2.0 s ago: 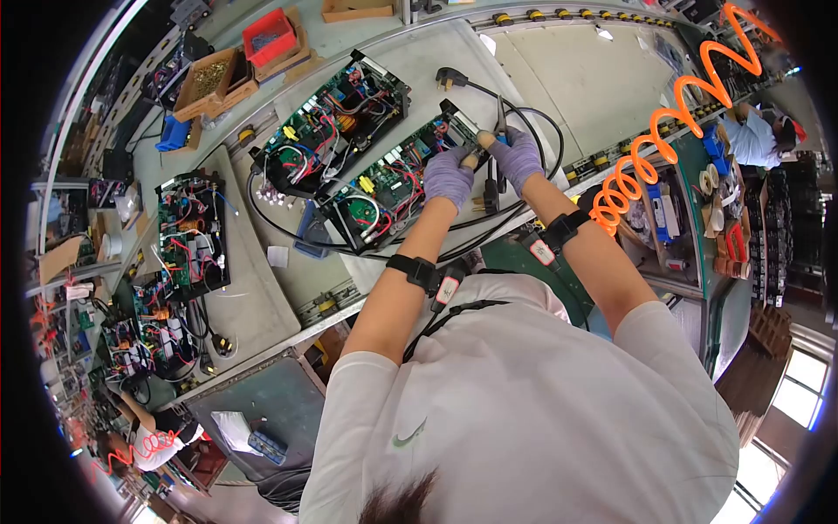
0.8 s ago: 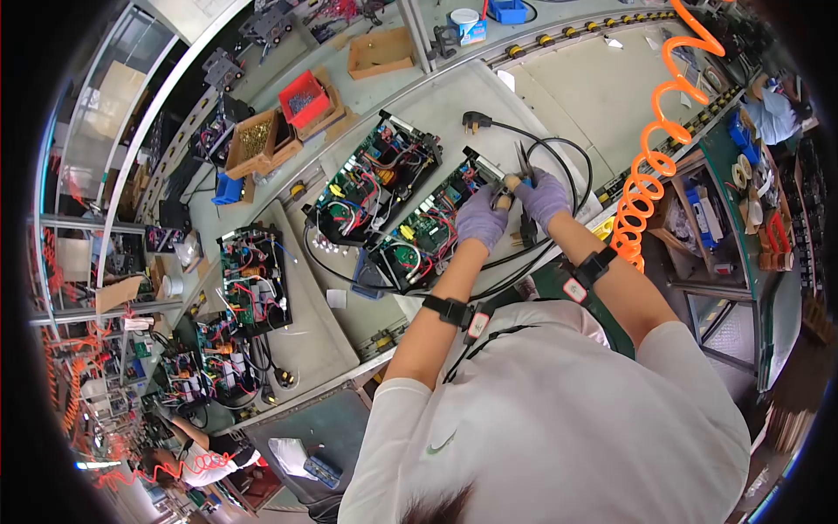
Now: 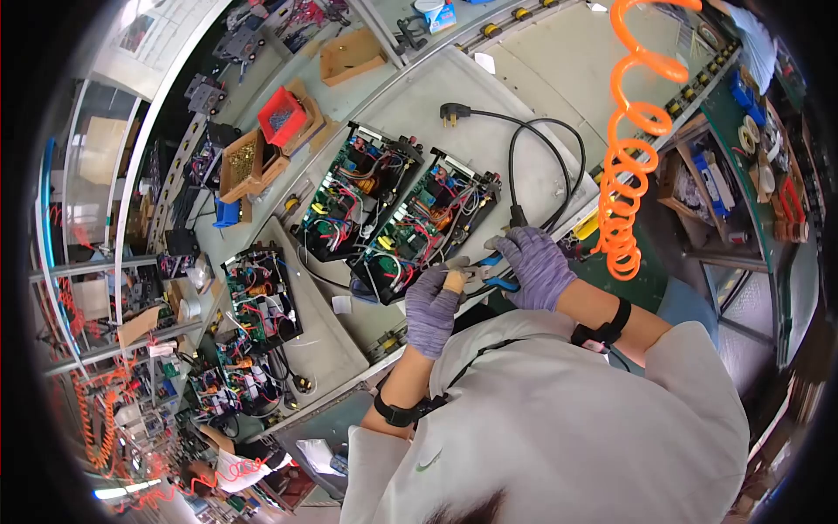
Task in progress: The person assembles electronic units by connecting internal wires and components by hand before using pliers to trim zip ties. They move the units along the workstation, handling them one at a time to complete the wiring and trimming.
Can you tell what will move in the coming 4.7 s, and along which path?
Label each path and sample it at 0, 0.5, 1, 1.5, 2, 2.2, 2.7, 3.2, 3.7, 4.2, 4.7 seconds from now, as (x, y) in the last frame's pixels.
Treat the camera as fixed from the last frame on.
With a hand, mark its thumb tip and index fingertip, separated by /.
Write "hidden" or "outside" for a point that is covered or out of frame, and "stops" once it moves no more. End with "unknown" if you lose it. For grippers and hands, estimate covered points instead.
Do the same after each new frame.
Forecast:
blue-handled needle-nose pliers: (495, 271) (506, 276) (487, 248) (477, 233) (472, 230) stops
left hand: (461, 272)/(464, 264) (435, 224)/(433, 203) (475, 201)/(472, 191) (474, 201)/(470, 193) (474, 193)/(472, 186) stops
right hand: (509, 288)/(497, 240) (497, 307)/(516, 280) (469, 277)/(495, 258) (462, 260)/(487, 243) (452, 259)/(478, 237) (453, 259)/(475, 238) (453, 256)/(479, 237) (462, 258)/(475, 239) (456, 258)/(462, 242) (450, 254)/(459, 234) (450, 253)/(455, 236)

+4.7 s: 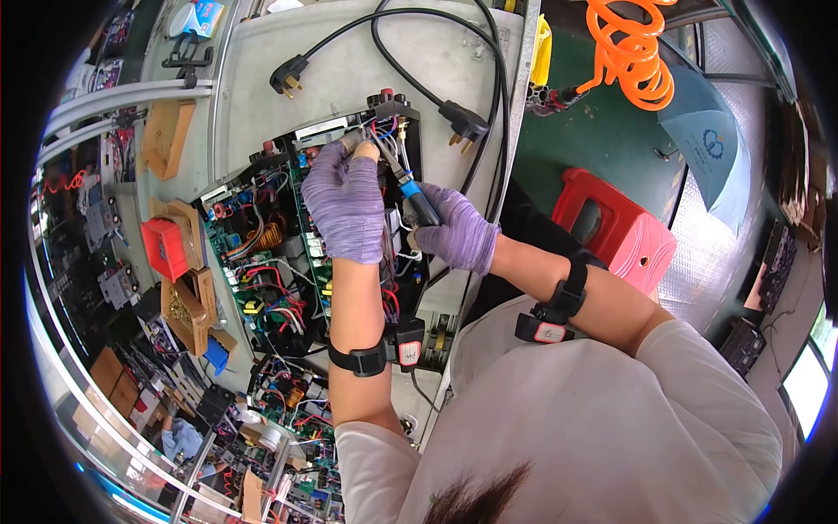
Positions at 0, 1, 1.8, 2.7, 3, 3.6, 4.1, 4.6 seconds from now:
open black electronic unit with circuit board and wires: (384, 233) (361, 228) stops
left hand: (364, 143)/(361, 135) (354, 135)/(341, 103) (359, 137)/(340, 104) (362, 132)/(348, 102) (364, 134)/(349, 107) (360, 133)/(346, 103) (362, 131)/(346, 99) (364, 133)/(349, 106)
right hand: (412, 237)/(402, 208) (399, 234)/(404, 208) (413, 233)/(410, 207) (404, 236)/(404, 212) (407, 237)/(402, 213) (403, 240)/(395, 212) (422, 236)/(415, 192) (418, 232)/(411, 188)

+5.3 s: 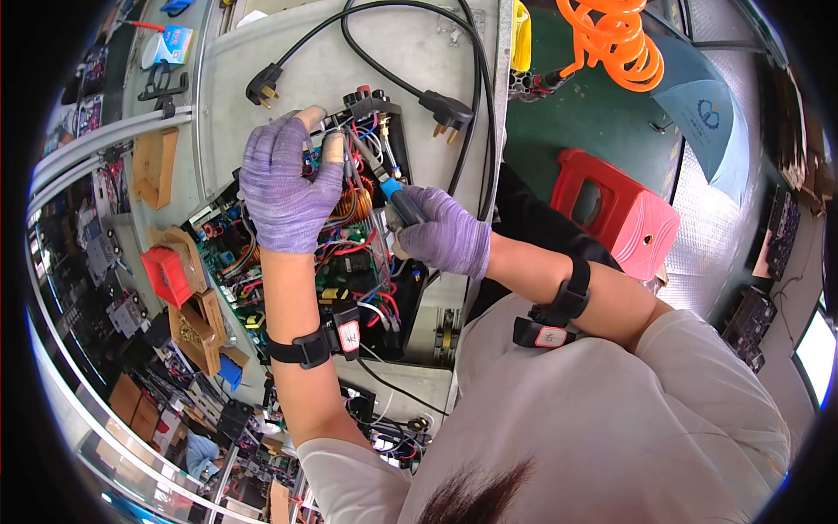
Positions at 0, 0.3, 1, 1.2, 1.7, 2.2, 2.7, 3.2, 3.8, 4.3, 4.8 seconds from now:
right hand: (392, 241)/(382, 216) (403, 234)/(390, 214) (406, 234)/(390, 212) (405, 236)/(391, 218) (408, 250)/(392, 225) (406, 252)/(394, 228) (409, 233)/(393, 203) (408, 228)/(390, 199) (410, 230)/(391, 204) (407, 231)/(389, 208) (398, 240)/(388, 220)

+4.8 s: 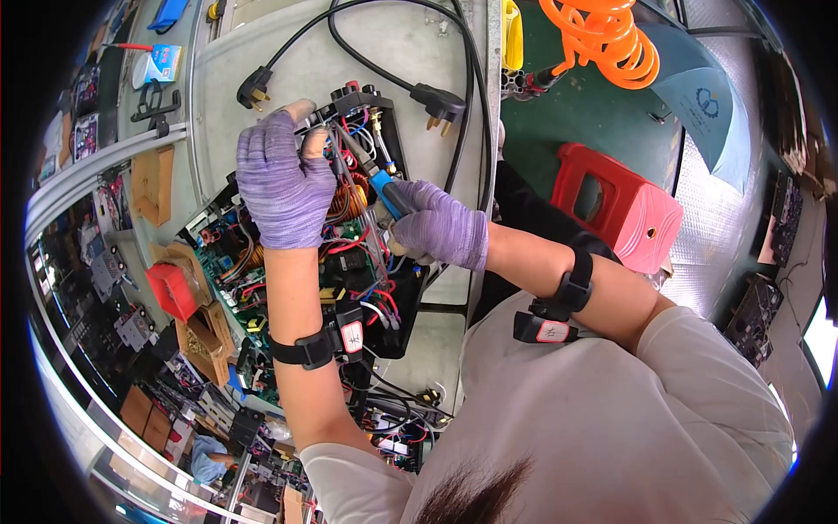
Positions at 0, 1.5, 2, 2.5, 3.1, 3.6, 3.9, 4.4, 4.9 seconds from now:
blue-handled needle-nose pliers: (380, 179) (391, 167) (501, 167) (356, 94) (277, 104) (283, 99) (247, 94) (167, 183) (177, 178)
open black electronic unit with circuit board and wires: (343, 225) (344, 232) (342, 243) stops
left hand: (320, 125)/(302, 103) (308, 136)/(301, 98) (270, 367)/(220, 350) (339, 329)/(323, 308) (347, 341)/(340, 343) (295, 331)/(275, 333) (218, 337)/(212, 325) (208, 278)/(201, 263) (244, 206)/(233, 201)
right hand: (389, 236)/(379, 217) (408, 232)/(393, 211) (509, 213)/(496, 195) (368, 157)/(373, 66) (297, 144)/(283, 81) (305, 141)/(294, 73) (274, 135)/(252, 60) (183, 214)/(180, 154) (199, 202)/(201, 180)

